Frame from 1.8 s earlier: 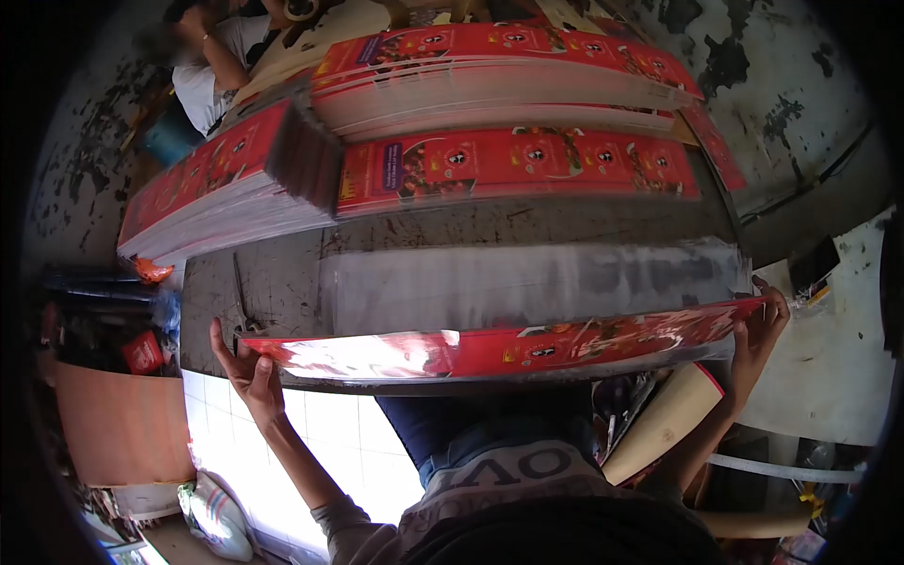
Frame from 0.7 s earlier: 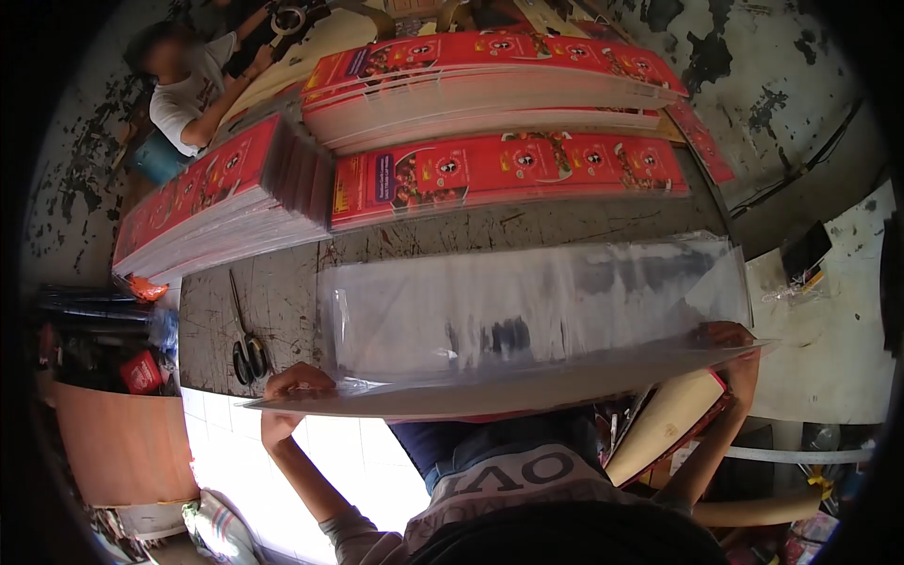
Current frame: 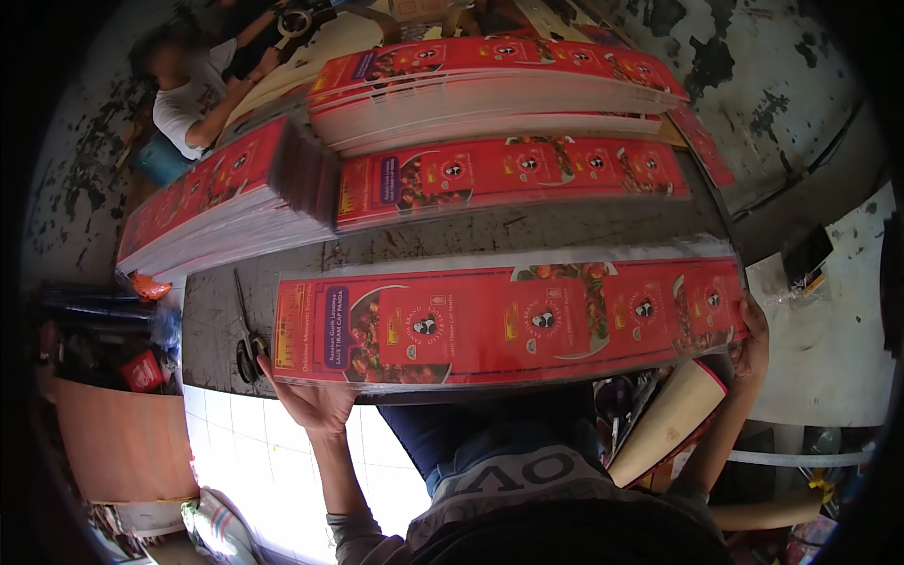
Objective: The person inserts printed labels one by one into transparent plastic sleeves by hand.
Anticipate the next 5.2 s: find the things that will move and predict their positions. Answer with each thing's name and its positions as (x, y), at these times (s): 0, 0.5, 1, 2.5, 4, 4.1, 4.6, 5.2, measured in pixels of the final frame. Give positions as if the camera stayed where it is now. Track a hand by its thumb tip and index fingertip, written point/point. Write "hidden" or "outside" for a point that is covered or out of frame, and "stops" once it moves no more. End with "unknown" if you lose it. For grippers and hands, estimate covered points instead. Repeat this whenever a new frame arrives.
red printed label in clear sleeve: (516, 322) (539, 138) (516, 173) (507, 165) stops
red printed label: (497, 54) (497, 54) (497, 54) (485, 58) (611, 192) (573, 188) (356, 185) (461, 219)
left hand: (254, 369)/(298, 318) (217, 208)/(269, 169) (403, 225)/(404, 193) (404, 228)/(401, 198) (395, 300)/(389, 269) (392, 302)/(388, 276) (378, 315)/(385, 312) (357, 292)/(342, 295)
right hand: (744, 298)/(735, 294) (759, 171)/(747, 164) (678, 170)/(684, 167) (598, 91)/(572, 63) (682, 219)/(716, 186) (664, 205)/(698, 168) (349, 206)/(400, 118) (551, 209)/(564, 181)

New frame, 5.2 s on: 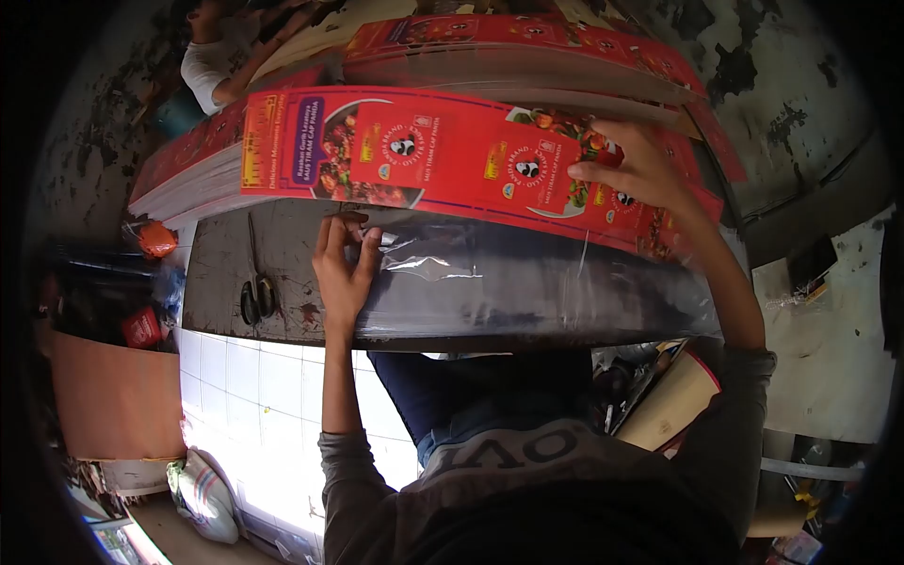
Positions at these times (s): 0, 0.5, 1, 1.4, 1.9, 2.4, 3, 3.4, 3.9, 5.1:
red printed label: (487, 161) (558, 192) (554, 196) (556, 197) (556, 196) (552, 200) (553, 206) (555, 206) (553, 211) (571, 232)
transparent plastic sleeve: (537, 282) (522, 285) (522, 288) (517, 290) (516, 288) (517, 287) (514, 287) (516, 290) (520, 291) (560, 290)
left hand: (374, 231)/(359, 234) (350, 225)/(351, 205) (351, 233)/(347, 211) (351, 237)/(343, 214) (351, 234)/(346, 219) (351, 234)/(345, 221) stops
right hand: (571, 166)/(584, 144) (631, 197)/(647, 175) (632, 196)/(647, 175) (635, 197)/(653, 176) (628, 200)/(640, 179) (627, 204)/(639, 183) (632, 206)/(647, 184) (636, 208)/(652, 184) (629, 210)/(641, 187) (624, 229)/(626, 201)

